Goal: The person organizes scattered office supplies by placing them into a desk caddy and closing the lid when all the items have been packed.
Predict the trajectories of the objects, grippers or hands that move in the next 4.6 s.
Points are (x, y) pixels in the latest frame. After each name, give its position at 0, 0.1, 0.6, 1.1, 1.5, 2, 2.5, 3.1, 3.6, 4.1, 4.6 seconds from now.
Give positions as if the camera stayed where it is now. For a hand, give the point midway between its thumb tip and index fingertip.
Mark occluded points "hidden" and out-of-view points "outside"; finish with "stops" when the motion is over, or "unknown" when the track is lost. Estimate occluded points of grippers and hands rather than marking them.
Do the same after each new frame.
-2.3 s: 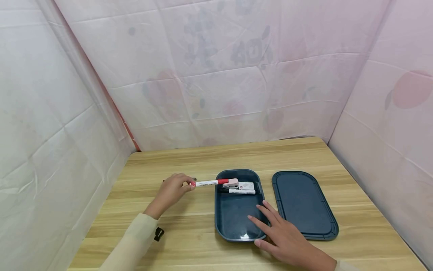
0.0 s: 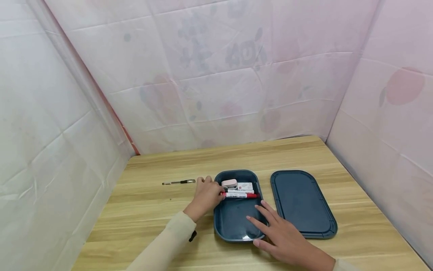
left hand: (229, 197) (229, 198) (230, 196) (231, 195) (225, 190) (210, 187) (193, 187) (178, 184) (169, 182) (168, 185) (170, 189)

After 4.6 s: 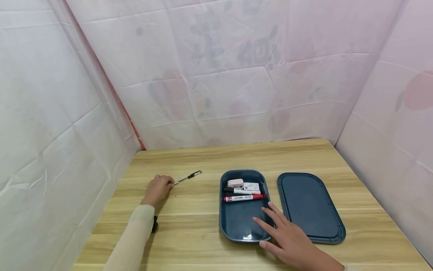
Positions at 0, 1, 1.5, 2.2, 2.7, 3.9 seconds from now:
black and clear pen: (186, 178) (200, 174) (215, 177) (236, 194) (245, 200) (244, 210)
left hand: (176, 186) (188, 182) (201, 185) (223, 199) (232, 201) (239, 202)

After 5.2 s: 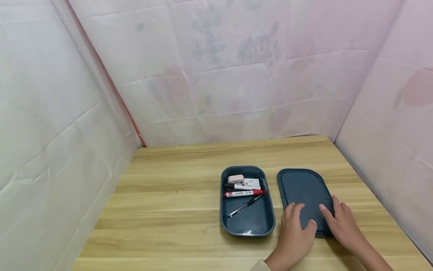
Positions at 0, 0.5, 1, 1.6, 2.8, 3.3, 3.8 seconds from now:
dark blue plastic lid: (306, 202) (307, 201) (307, 200) (313, 193) (312, 181) (302, 179) (303, 184)
left hand: (318, 213) (304, 209) (306, 210) (309, 208) (326, 169) (321, 165) (298, 167)
right hand: (337, 201) (331, 201) (340, 198) (352, 195) (347, 188) (329, 197) (303, 204)

